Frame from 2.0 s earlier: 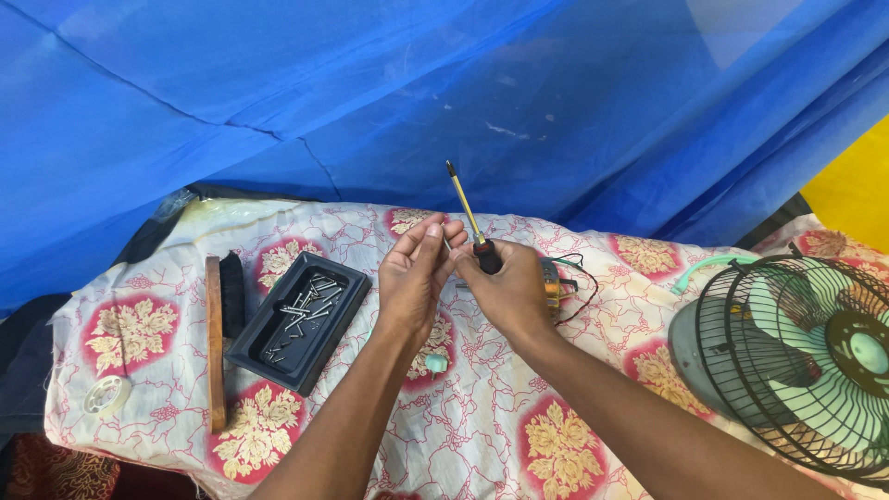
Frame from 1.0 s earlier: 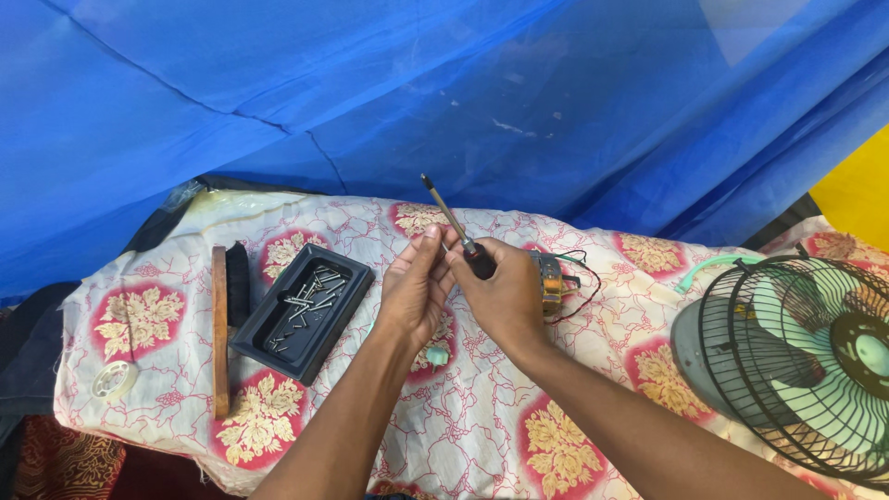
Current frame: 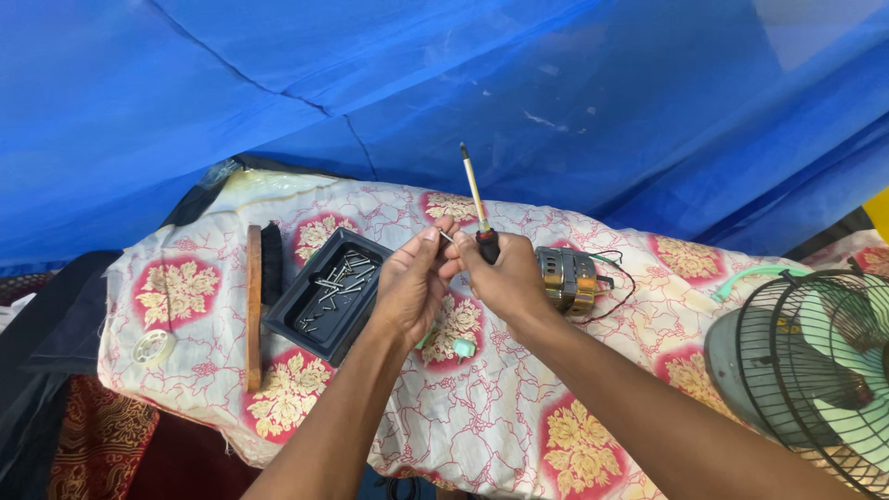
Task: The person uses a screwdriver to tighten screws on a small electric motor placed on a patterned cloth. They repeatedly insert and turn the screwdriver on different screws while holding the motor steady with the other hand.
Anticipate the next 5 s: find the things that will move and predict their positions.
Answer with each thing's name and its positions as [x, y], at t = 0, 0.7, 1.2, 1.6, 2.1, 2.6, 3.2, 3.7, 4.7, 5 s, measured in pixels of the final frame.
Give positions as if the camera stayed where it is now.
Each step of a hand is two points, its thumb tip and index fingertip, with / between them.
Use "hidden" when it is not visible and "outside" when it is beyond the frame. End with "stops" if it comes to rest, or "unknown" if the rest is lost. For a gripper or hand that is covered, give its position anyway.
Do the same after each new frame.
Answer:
screwdriver with black and red handle: [483, 225] [437, 236] [406, 233] [410, 241] [611, 248] [624, 291] [623, 292] [671, 327] [661, 336] [658, 334]
small electric motor with wires: [563, 281] [563, 281] [563, 281] [563, 281] [566, 285] [566, 292] [569, 276] [569, 297] [566, 285] [566, 283]
long silver screw: [446, 236] [404, 250] hidden hidden hidden hidden hidden hidden hidden hidden
left hand: [432, 229]/[452, 220] [388, 242]/[409, 232] [388, 271]/[409, 262] [410, 262]/[430, 265] [559, 270]/[534, 247] [581, 317]/[548, 259] [564, 312]/[564, 238] [566, 308]/[573, 263] [576, 319]/[566, 252] [581, 318]/[565, 252]
right hand: [458, 238]/[449, 255] [409, 248]/[408, 268] [384, 253]/[391, 268] [400, 258]/[418, 270] [598, 258]/[609, 273] [605, 294]/[610, 326] [605, 306]/[606, 321] [675, 340]/[672, 341] [661, 336]/[653, 354] [657, 336]/[649, 356]

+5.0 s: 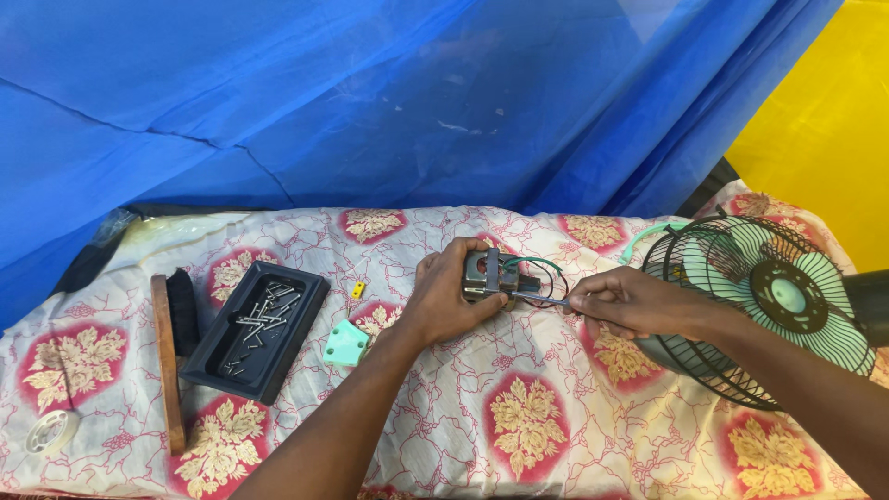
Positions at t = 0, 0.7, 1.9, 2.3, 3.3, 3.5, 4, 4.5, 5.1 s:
screwdriver with black and red handle: [572, 303] [571, 300] [573, 285] stops
left hand: [505, 303]/[480, 246] [504, 300]/[478, 247] [484, 299]/[486, 237] stops
right hand: [571, 304]/[570, 324] [571, 296]/[580, 324] [575, 304]/[578, 288] [583, 303]/[581, 286] [585, 292]/[597, 272] [579, 303]/[590, 284] [588, 306]/[604, 290] [594, 306]/[585, 284] [589, 309]/[589, 290]

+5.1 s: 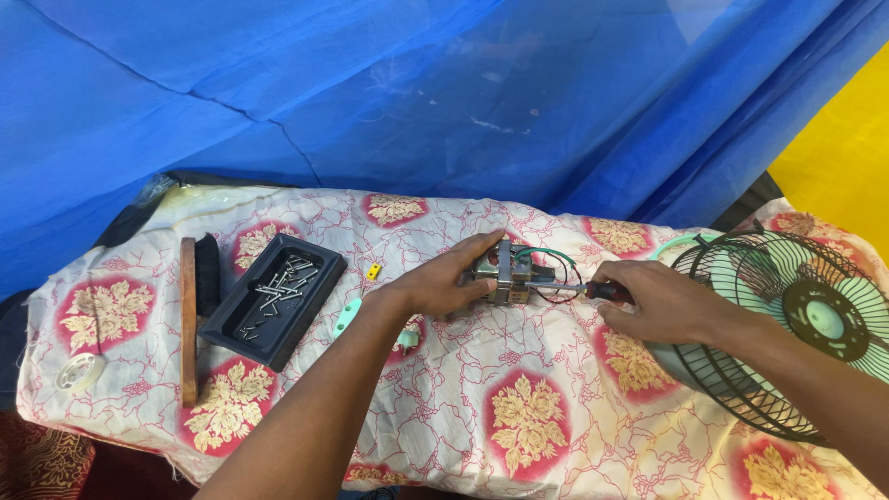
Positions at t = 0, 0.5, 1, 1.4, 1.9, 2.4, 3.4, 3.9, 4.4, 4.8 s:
right hand: [600, 313]/[602, 294] [592, 304]/[615, 285] [602, 305]/[608, 285] [594, 310]/[615, 287] [594, 306]/[616, 284] [601, 312]/[622, 291] [605, 315]/[609, 293] [590, 309]/[608, 285] [593, 311]/[621, 297] [600, 316]/[608, 292]

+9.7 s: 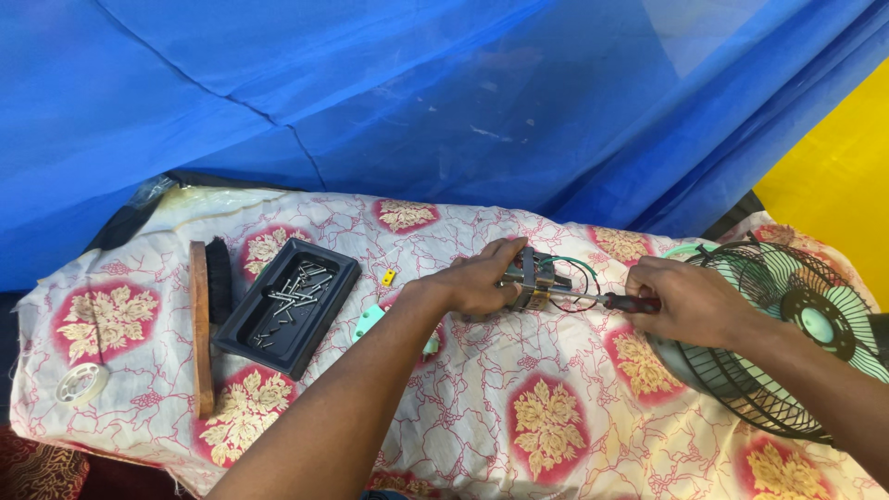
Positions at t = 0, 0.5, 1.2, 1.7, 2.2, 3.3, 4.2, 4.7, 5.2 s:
left hand: [517, 291]/[522, 237] [515, 292]/[520, 236] [517, 290]/[523, 233] [516, 290]/[522, 232] [516, 288]/[521, 232] [516, 289]/[521, 233] [522, 287]/[512, 276] [522, 287]/[513, 272] [519, 291]/[511, 281]
right hand: [635, 324]/[639, 297] [620, 315]/[624, 291] [612, 313]/[629, 285] [624, 312]/[629, 285] [625, 304]/[625, 282] [629, 302]/[622, 284] [622, 309]/[621, 290] [619, 305]/[613, 288] [614, 308]/[618, 279]

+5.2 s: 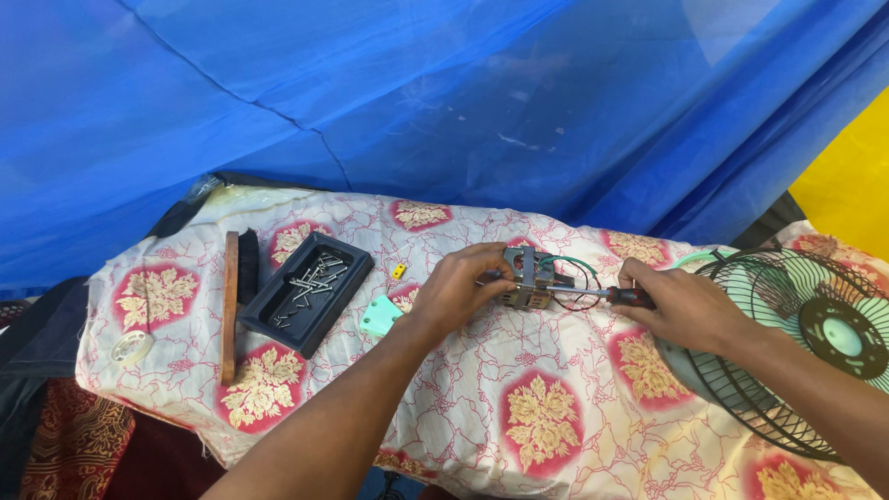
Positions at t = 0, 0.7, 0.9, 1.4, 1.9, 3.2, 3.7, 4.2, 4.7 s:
screwdriver with black and red handle: [606, 293] [590, 299] [582, 317] [562, 300] [547, 304] [368, 241] [375, 235] [389, 222] [385, 223]
small electric motor with wires: [526, 278] [525, 274] [529, 277] [534, 271] [525, 276] [546, 278] stops
left hand: [512, 287]/[505, 277] [513, 283]/[508, 275] [513, 282]/[507, 275] [536, 298]/[534, 286] [502, 282]/[495, 276] [352, 256]/[347, 248] [362, 252]/[359, 243] [364, 251]/[360, 238] [353, 247]/[348, 235]
right hand: [616, 312]/[625, 283] [597, 304]/[603, 290] [579, 305]/[590, 286] [565, 304]/[563, 282] [555, 303]/[554, 286] [369, 258]/[378, 256] [377, 253]/[388, 256] [376, 237]/[387, 254] [363, 229]/[386, 258]

